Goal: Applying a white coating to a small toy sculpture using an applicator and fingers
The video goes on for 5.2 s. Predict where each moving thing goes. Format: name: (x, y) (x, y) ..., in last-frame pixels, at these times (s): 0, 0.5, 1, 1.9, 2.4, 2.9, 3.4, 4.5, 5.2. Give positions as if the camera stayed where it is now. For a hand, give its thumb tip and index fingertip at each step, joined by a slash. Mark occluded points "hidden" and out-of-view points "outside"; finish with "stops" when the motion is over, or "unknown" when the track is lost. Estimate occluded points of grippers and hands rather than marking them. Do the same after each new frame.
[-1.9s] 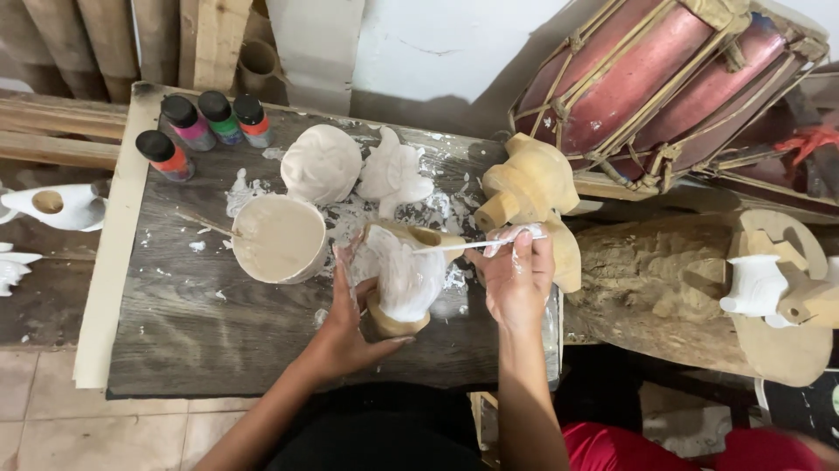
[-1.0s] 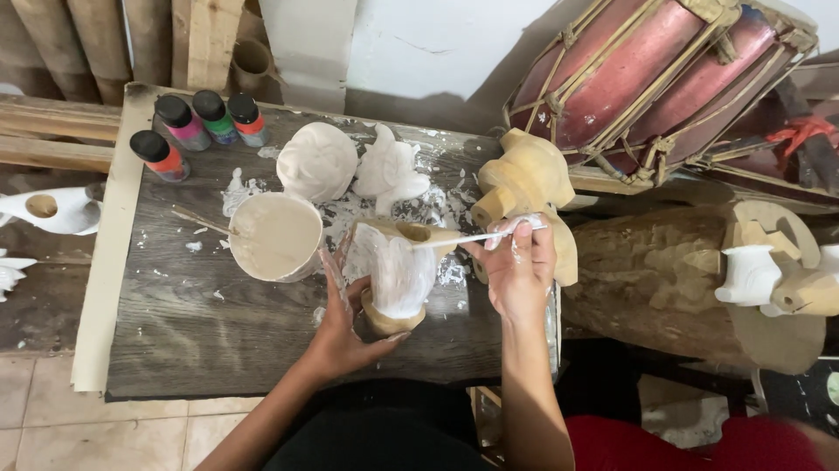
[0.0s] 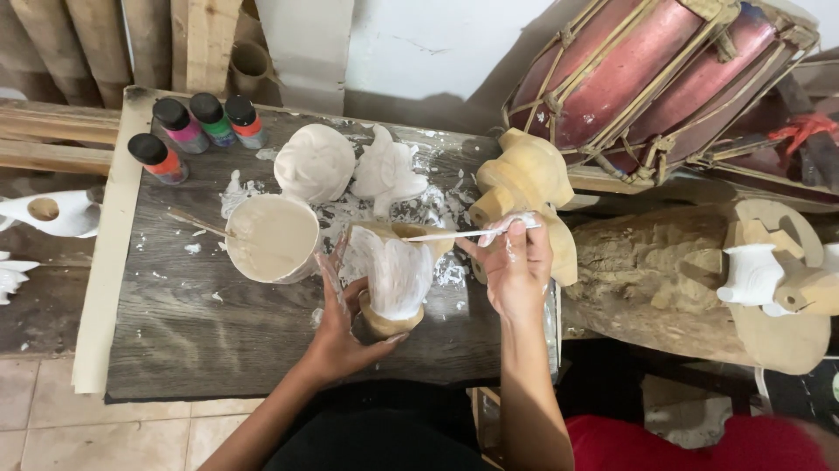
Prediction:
thin white-coated applicator brush: (472, 233) (477, 234) (485, 235) (477, 235) (475, 236) (458, 235) (471, 240) hidden (350, 196)
left hand: (399, 342)/(314, 261) (396, 343)/(313, 263) (393, 343)/(312, 262) (396, 341)/(310, 265) (397, 343)/(319, 265) (401, 344)/(325, 266) (400, 345)/(324, 267) (406, 342)/(337, 264) (405, 343)/(331, 269)
right hand: (522, 224)/(508, 226) (529, 223)/(515, 226) (537, 224)/(521, 229) (528, 228)/(514, 234) (523, 229)/(508, 232) (506, 230)/(488, 230) (520, 229)/(504, 234) (310, 220)/(308, 244) (381, 165)/(367, 170)

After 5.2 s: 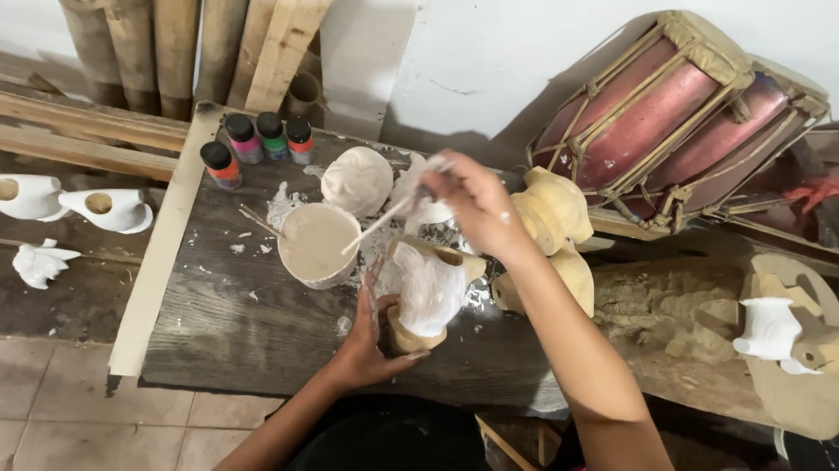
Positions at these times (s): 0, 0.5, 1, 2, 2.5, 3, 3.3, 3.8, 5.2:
thin white-coated applicator brush: (396, 209) (482, 232) (479, 234) (463, 253) (446, 246) (476, 240) (474, 236) (468, 233) (494, 241)
right hand: (427, 185)/(414, 188) (523, 205)/(510, 219) (521, 209)/(507, 217) (497, 239)/(478, 248) (471, 238)/(456, 245) (514, 225)/(494, 231) (514, 221)/(496, 224) (511, 217)/(493, 224) (536, 226)/(520, 230)

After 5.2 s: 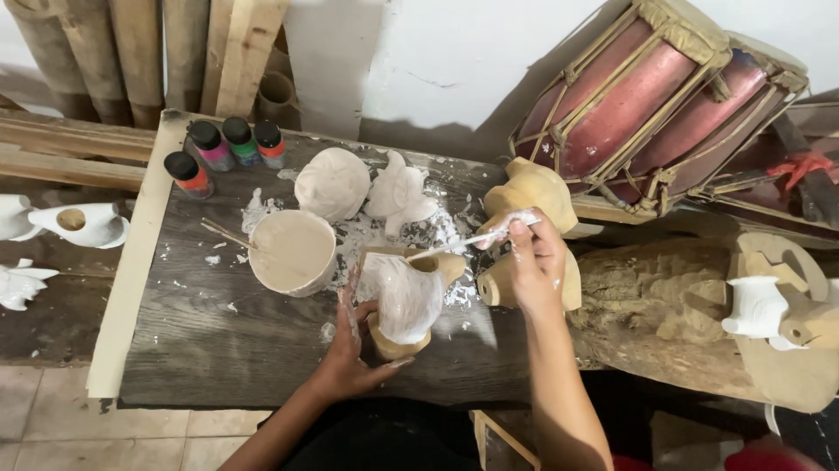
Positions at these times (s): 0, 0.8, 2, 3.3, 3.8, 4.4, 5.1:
thin white-coated applicator brush: (472, 239) (470, 248) (477, 254) (459, 230) (474, 262) (440, 233) (452, 244)
right hand: (514, 223)/(498, 227) (512, 228)/(493, 238) (519, 237)/(504, 242) (498, 214)/(481, 223) (510, 240)/(493, 249) (475, 210)/(459, 224) (485, 228)/(469, 235)

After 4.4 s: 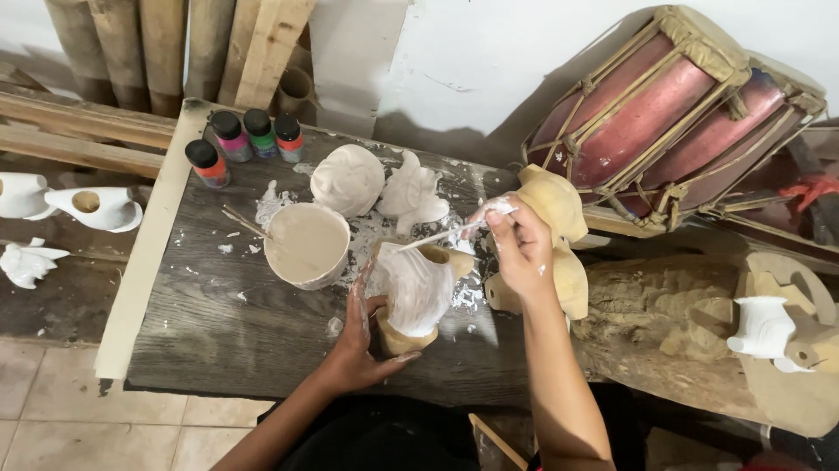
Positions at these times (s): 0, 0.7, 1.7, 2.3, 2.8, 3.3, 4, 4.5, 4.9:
thin white-coated applicator brush: (455, 232) (467, 243) (485, 251) (486, 256) (477, 251) (482, 239) (476, 243) (471, 230) (471, 235)
left hand: (414, 359)/(353, 285) (417, 358)/(356, 279) (416, 355)/(357, 280) (410, 348)/(345, 274) (336, 287)/(347, 275) (346, 267)/(370, 261) (348, 263)/(362, 252) (407, 339)/(344, 251) (402, 337)/(344, 264)
right hand: (491, 211)/(474, 223) (500, 229)/(484, 235) (522, 241)/(504, 246) (529, 243)/(510, 252) (520, 243)/(513, 245) (519, 245)/(518, 245) (519, 247)/(514, 245) (516, 238)/(509, 234) (514, 241)/(505, 245)

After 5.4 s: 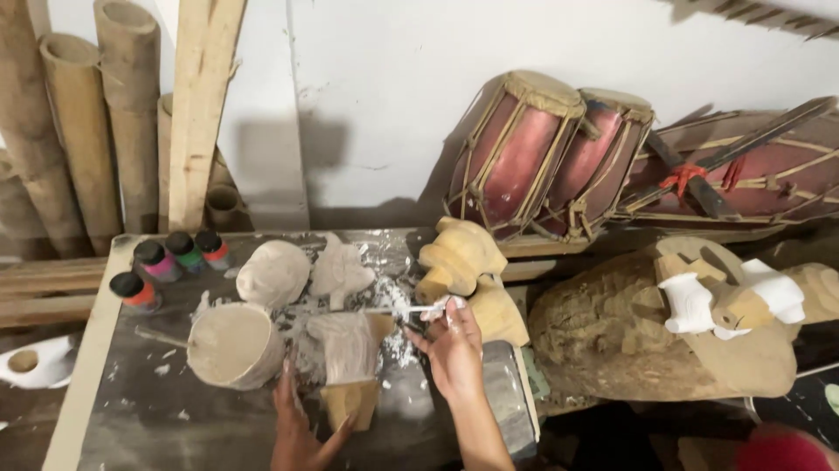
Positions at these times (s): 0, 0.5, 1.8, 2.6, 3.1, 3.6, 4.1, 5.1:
thin white-coated applicator brush: (413, 309) (426, 307) (410, 304) (417, 305) (406, 311) (406, 328) (388, 308) (383, 305)
left hand: (352, 412)/(287, 358) (350, 409)/(297, 362) (353, 398)/(301, 361) (357, 403)/(302, 357) (364, 407)/(301, 360) (366, 406)/(298, 361) (362, 411)/(300, 365) (366, 413)/(309, 360)
right hand: (452, 301)/(446, 304) (463, 292)/(459, 291) (442, 288)/(437, 291) (447, 287)/(441, 289) (440, 292)/(434, 296) (430, 309)/(422, 319) (410, 294)/(404, 304) (409, 288)/(399, 295)

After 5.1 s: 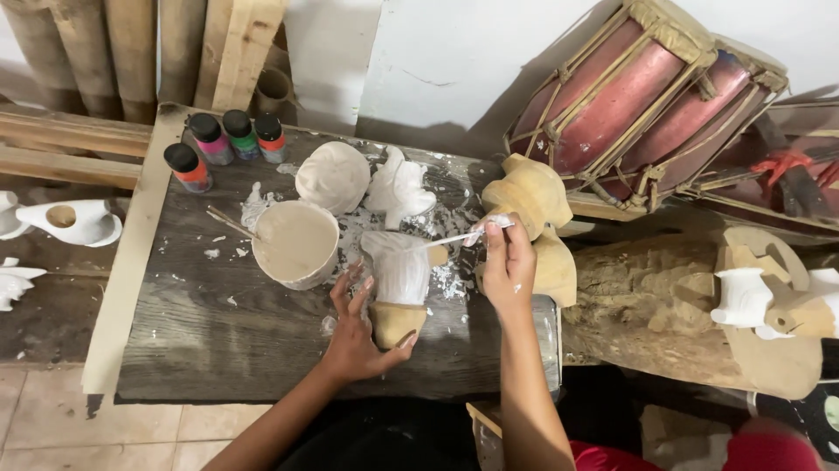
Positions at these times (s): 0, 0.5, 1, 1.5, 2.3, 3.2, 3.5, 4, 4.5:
thin white-coated applicator brush: (461, 237) (465, 275) (458, 270) (450, 246) (337, 212) (320, 231) (420, 224) (483, 276) (481, 260)
left hand: (415, 339)/(372, 278) (417, 343)/(377, 284) (419, 342)/(380, 283) (417, 341)/(379, 283) (404, 333)/(363, 296) (395, 331)/(373, 297) (393, 331)/(369, 300) (399, 330)/(370, 294) (407, 335)/(377, 294)
right hand: (495, 225)/(480, 231) (496, 260)/(479, 269) (487, 255)/(469, 261) (473, 237)/(458, 243) (357, 208)/(350, 213) (337, 211)/(333, 219) (465, 194)/(452, 203) (522, 259)/(506, 269) (521, 256)/(508, 266)

